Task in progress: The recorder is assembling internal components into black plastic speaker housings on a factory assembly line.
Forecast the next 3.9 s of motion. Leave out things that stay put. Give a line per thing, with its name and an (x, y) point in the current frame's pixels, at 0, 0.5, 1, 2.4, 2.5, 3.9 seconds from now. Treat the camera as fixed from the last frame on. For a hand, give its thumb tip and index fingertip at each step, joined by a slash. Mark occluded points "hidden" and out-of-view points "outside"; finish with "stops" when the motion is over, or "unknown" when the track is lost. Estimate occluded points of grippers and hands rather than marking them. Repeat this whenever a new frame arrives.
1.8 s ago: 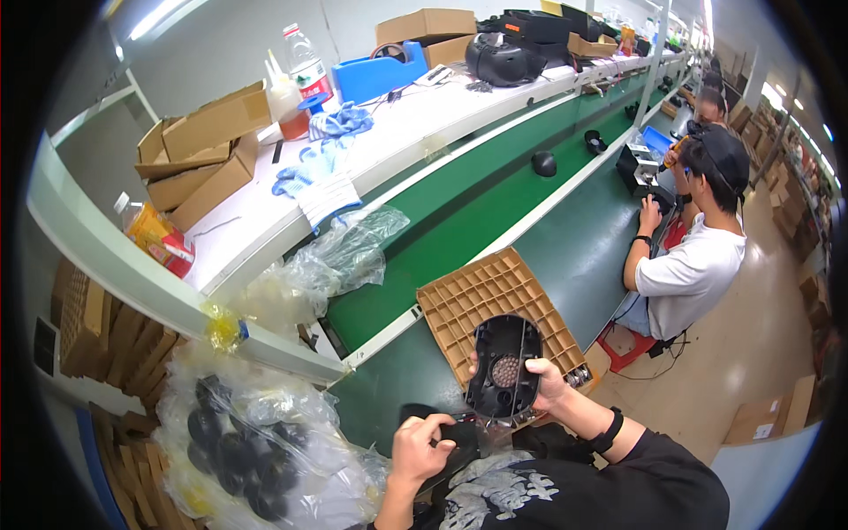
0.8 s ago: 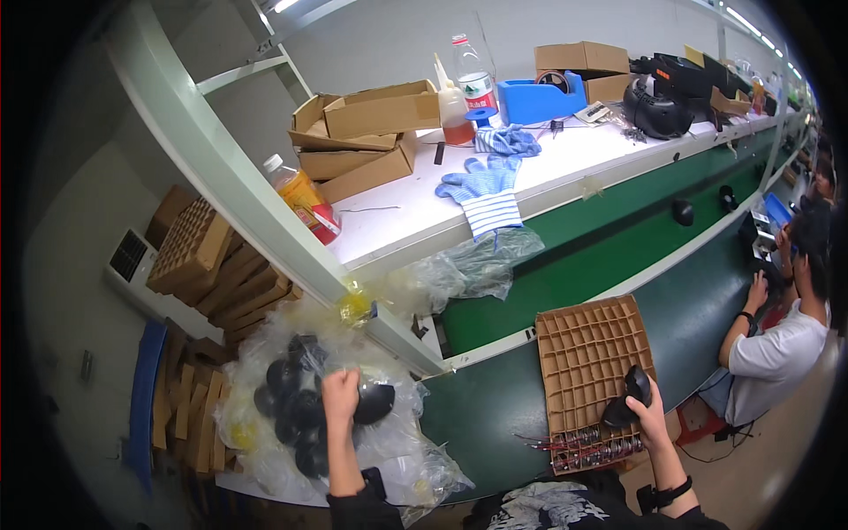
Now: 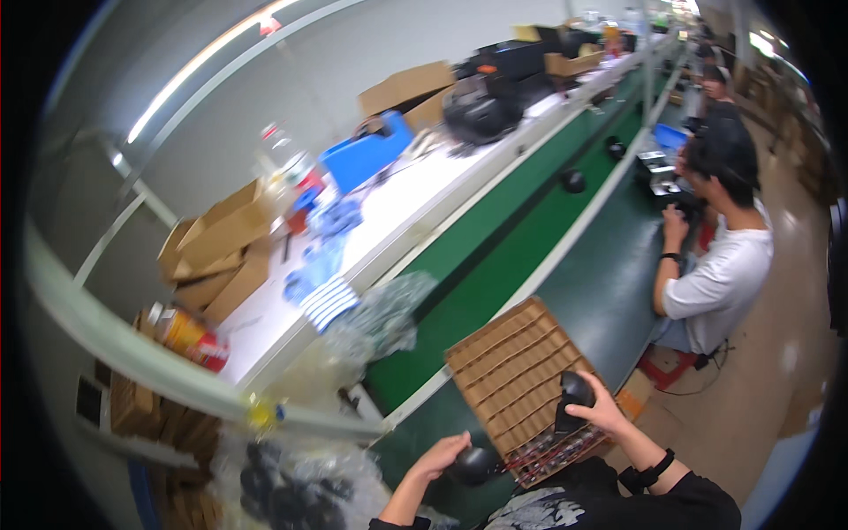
black speaker housing with grille: (574, 397) (636, 409) (646, 426) (477, 495) (474, 496) (461, 478)
black domed speaker cover: (472, 465) (475, 294) (485, 269) (526, 244) stops
left hand: (461, 430)/(465, 445) (439, 285)/(455, 282) (455, 272)/(464, 272) (448, 499)/(482, 482) (442, 495)/(482, 479) (432, 476)/(464, 466)
right hand: (568, 410)/(578, 374) (630, 415)/(647, 391) (640, 426)/(660, 403) (495, 479)/(487, 466) (500, 475)/(492, 469) (540, 439)/(543, 434)

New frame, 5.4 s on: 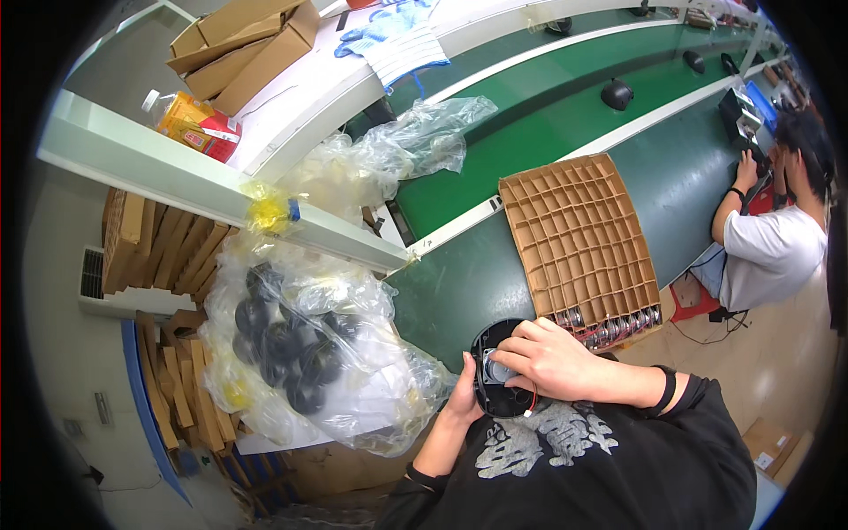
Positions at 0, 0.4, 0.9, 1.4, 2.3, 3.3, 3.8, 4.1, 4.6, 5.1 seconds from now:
black speaker housing with grille: hidden (508, 368) (511, 360) (536, 345) (669, 187) stops
small wired speaker driver: (500, 367) (504, 367) (512, 357) (536, 343) (673, 186) stops
black domed speaker cover: hidden hidden hidden hidden hidden hidden hidden hidden (392, 403) (454, 369)
right hand: (516, 385)/(496, 357) (517, 385)/(505, 360) (517, 380)/(509, 354) (558, 311)/(553, 289) (686, 195)/(680, 195) (676, 257)/(673, 267) (642, 266)/(638, 271) (627, 267)/(622, 271) (587, 282)/(586, 281) (492, 384)/(482, 324)

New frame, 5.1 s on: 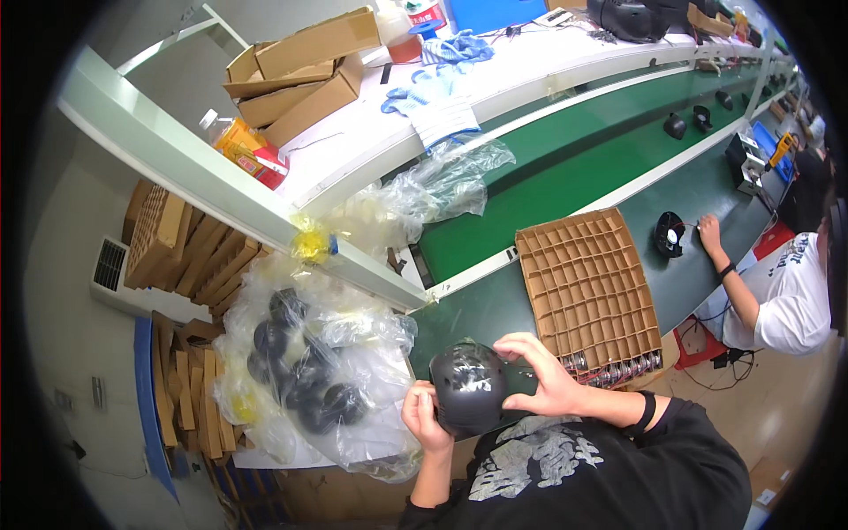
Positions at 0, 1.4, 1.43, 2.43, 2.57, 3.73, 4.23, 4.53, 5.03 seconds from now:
black speaker housing with grille: (469, 371) (446, 344) (441, 346) (451, 408) (474, 405) (601, 298) stops
black domed speaker cover: (468, 394) (435, 366) (428, 369) (405, 424) (453, 420) (443, 394) (374, 429) (382, 433) (353, 386)
left hand: (421, 394)/(438, 399) (433, 360)/(417, 348) (426, 362)/(410, 350) (405, 409)/(409, 378) (424, 398)/(442, 373) (409, 376)/(422, 388) (353, 432)/(365, 422) (356, 427)/(372, 437) (357, 344)/(374, 338)
right hand: (501, 407)/(496, 354) (484, 487)/(488, 478) (482, 484)/(490, 473) (472, 443)/(403, 401) (497, 422)/(447, 385) (505, 369)/(497, 358) (315, 251)/(322, 241) (345, 238)/(352, 245) (358, 338)/(375, 341)

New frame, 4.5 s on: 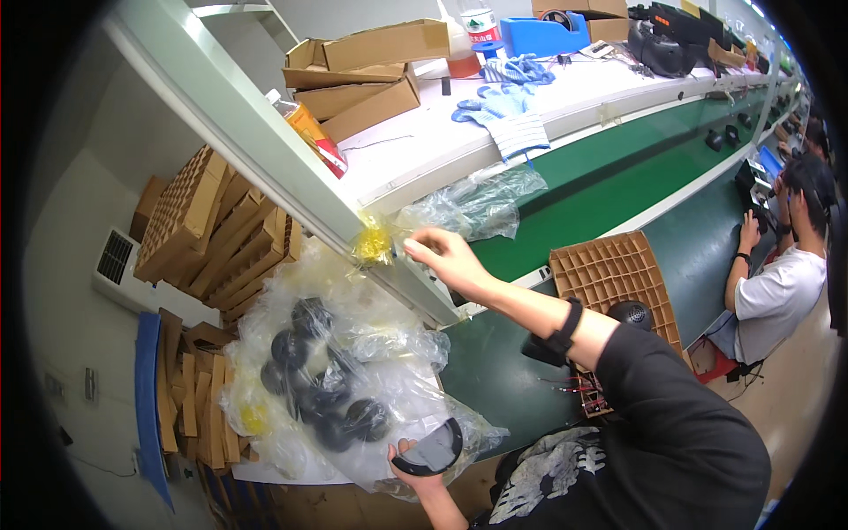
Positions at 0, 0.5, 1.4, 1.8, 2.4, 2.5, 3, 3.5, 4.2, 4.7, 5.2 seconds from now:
black speaker housing with grille: (629, 317) (629, 317) (629, 317) (629, 317) (626, 325) (624, 325) (561, 387) (520, 409) (533, 421) (554, 407) (568, 406)
black domed speaker cover: (429, 449) (426, 404) (459, 343) (613, 276) (648, 164) stops
small wired speaker driver: hidden hidden hidden hidden hidden hidden hidden hidden (621, 370) (621, 359) (577, 393)
left hand: (387, 444)/(404, 456) (415, 355)/(431, 349) (374, 335)/(404, 341) (524, 364)/(522, 353) (539, 380)/(541, 374) (545, 382)/(547, 374) (543, 383)/(577, 373) (494, 411)/(521, 395) (512, 419)/(535, 403) (517, 389)/(556, 391) (533, 389)/(566, 389)
right hand: (408, 245)/(410, 253) (429, 346)/(443, 350) (495, 355)/(475, 292) (582, 305)/(577, 295) (631, 353)/(625, 306) (629, 347)/(630, 305) (589, 383)/(580, 421) (610, 385)/(610, 379) (624, 376)/(626, 365) (623, 384)/(605, 356) (583, 415)/(565, 389)

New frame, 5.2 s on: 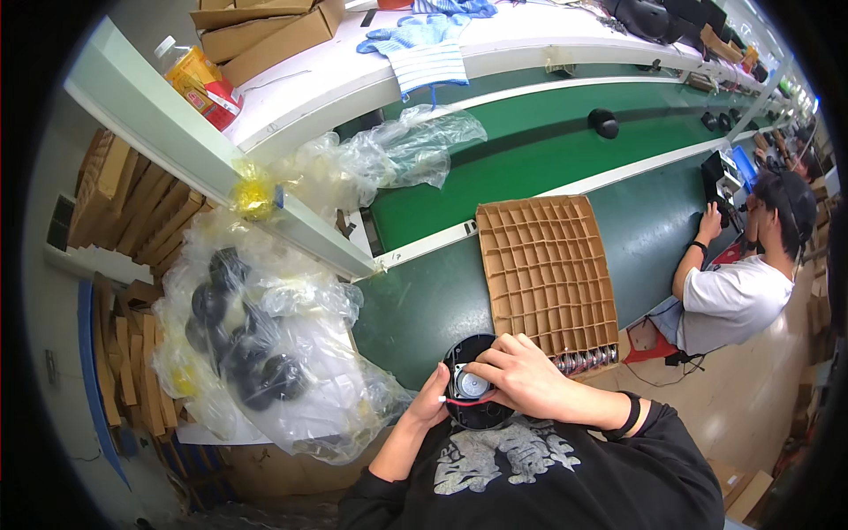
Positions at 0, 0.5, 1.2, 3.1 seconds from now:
black speaker housing with grille: (478, 382) (480, 386) (475, 383) (668, 241)
small wired speaker driver: (472, 383) (478, 385) (494, 380) (667, 247)
left hand: (437, 361)/(477, 362) (438, 363)/(481, 363) (439, 357)/(477, 352) (469, 432)/(470, 432)
right hand: (491, 397)/(470, 367) (486, 404)/(474, 372) (490, 401)/(475, 370) (496, 435)/(495, 434)

